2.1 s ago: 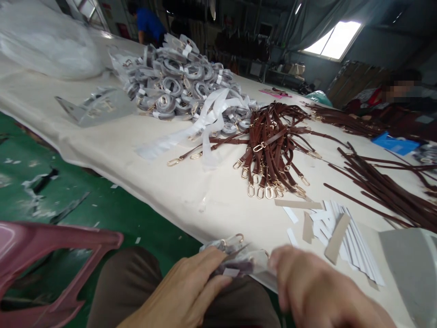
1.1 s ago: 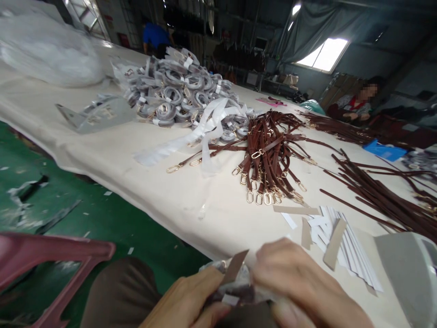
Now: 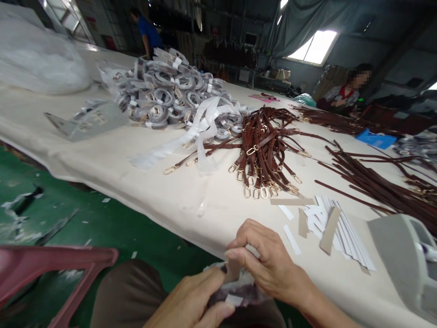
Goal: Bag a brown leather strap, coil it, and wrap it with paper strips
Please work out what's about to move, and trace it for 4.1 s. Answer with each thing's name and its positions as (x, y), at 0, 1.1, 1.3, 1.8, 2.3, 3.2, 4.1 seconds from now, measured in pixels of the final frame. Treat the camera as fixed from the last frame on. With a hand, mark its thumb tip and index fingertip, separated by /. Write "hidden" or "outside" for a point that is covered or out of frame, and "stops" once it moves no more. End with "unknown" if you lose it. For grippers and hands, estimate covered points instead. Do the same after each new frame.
coiled brown strap in plastic sleeve: (240, 288) (245, 288) (238, 285) (237, 295) (230, 262) (225, 258) (225, 260)
white and tan paper strip: (233, 270) (242, 251) (241, 254) (235, 256) (224, 279) (207, 253) (204, 253)
left hand: (231, 301)/(239, 279) (231, 299)/(228, 307) (230, 295)/(231, 300) (228, 306)/(230, 307) (216, 292)/(216, 301) (210, 277)/(205, 300) (214, 280)/(207, 304)
right hand: (230, 253)/(232, 260) (238, 264)/(234, 248) (234, 266)/(234, 277) (233, 265)/(238, 282) (277, 246)/(275, 258) (229, 274)/(224, 302) (229, 274)/(224, 306)

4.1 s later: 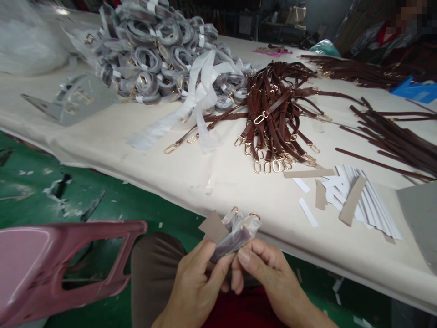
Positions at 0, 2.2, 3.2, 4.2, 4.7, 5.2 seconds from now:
coiled brown strap in plastic sleeve: (237, 235) (214, 229) (232, 236) (222, 251) (231, 248) (226, 248)
white and tan paper strip: (214, 229) (183, 226) (208, 220) (225, 232) (225, 235) (224, 256)
left hand: (227, 253)/(222, 274) (209, 246)/(215, 252) (223, 245)/(229, 257) (222, 248)/(223, 268) (223, 253)/(224, 266) (222, 252)/(221, 251)
right hand: (242, 252)/(239, 277) (264, 275)/(267, 310) (253, 264)/(236, 267) (230, 254)/(232, 258) (224, 256)/(226, 237) (218, 252)/(225, 254)

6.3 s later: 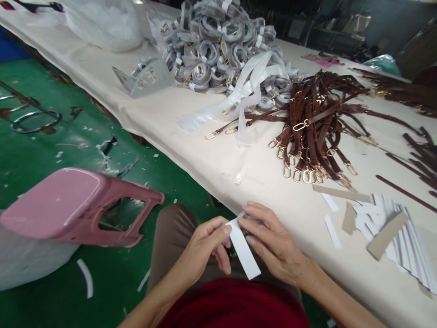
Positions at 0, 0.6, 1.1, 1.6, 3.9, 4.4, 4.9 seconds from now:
coiled brown strap in plastic sleeve: (239, 225) (239, 212) (244, 217) (252, 214) hidden (302, 225) (286, 223)
white and tan paper strip: (242, 248) (234, 234) (234, 233) (239, 222) hidden (290, 233) (280, 233)
small piece of clear tape: hidden hidden hidden hidden outside (350, 265) (285, 236)
left hand: (232, 226)/(231, 240) (226, 224)/(229, 228) (227, 232)/(232, 229) (238, 225)/(234, 231) unknown
right hand: (255, 239)/(241, 222) (255, 257)/(248, 264) (247, 247)/(241, 246) (254, 240)/(245, 237) outside (370, 286)/(358, 296) (289, 243)/(287, 257)

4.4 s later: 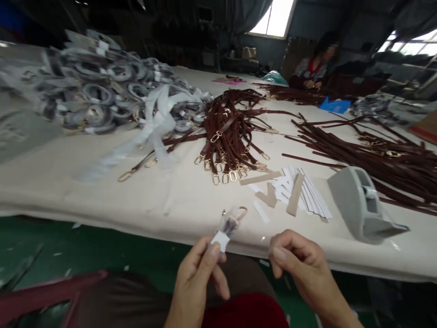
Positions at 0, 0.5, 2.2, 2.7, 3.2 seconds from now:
coiled brown strap in plastic sleeve: (229, 227) (211, 234) hidden hidden hidden
white and tan paper strip: (220, 241) (207, 247) hidden hidden hidden
small piece of clear tape: (265, 241) (210, 248) hidden hidden hidden
left hand: (218, 244)/(220, 251) (208, 255)/(213, 252) unknown
right hand: (276, 249)/(277, 262) (210, 254)/(219, 267) unknown

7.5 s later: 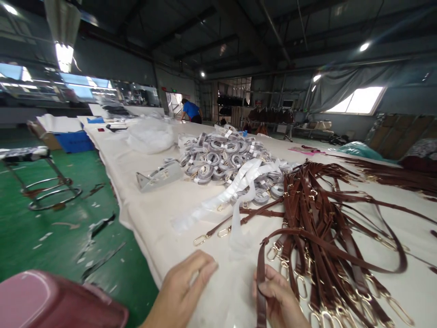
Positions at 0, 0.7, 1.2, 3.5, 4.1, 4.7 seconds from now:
brown leather strap with gold clasps: (321, 244) (310, 243) (324, 245) (318, 251) (371, 267) (361, 269)
long translucent plastic sleeve: hidden (207, 208) (197, 211) outside outside outside
left hand: (206, 255)/(208, 263) (192, 217)/(189, 219) (189, 204)/(183, 203) (66, 320)/outside outside outside
right hand: (258, 287)/(254, 279) (257, 284)/(254, 279) (255, 284)/(252, 277) (267, 276)/(261, 273) (345, 297)/(333, 286) (329, 301)/(315, 288)

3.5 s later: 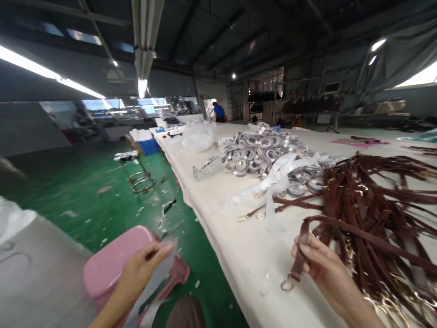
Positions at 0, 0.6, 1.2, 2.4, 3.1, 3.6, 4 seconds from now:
brown leather strap with gold clasps: (355, 232) (394, 228) (385, 230) (329, 248) (324, 253) (355, 239) (377, 252)
long translucent plastic sleeve: (153, 284) (202, 319) (202, 323) (197, 320) (254, 291) (260, 294) (278, 287)
left hand: (177, 240)/(167, 257) (274, 293)/(269, 303) (279, 310)/(270, 326) (272, 296)/(262, 312) (263, 307)/outside (274, 306)/(266, 322) (296, 299)/(281, 308)
right hand: (301, 245)/(296, 245) (365, 247)/(355, 241) (350, 249)/(339, 242) (283, 283)/(276, 273) (288, 248)/(270, 252) (331, 243)/(322, 239) (329, 261)/(311, 251)

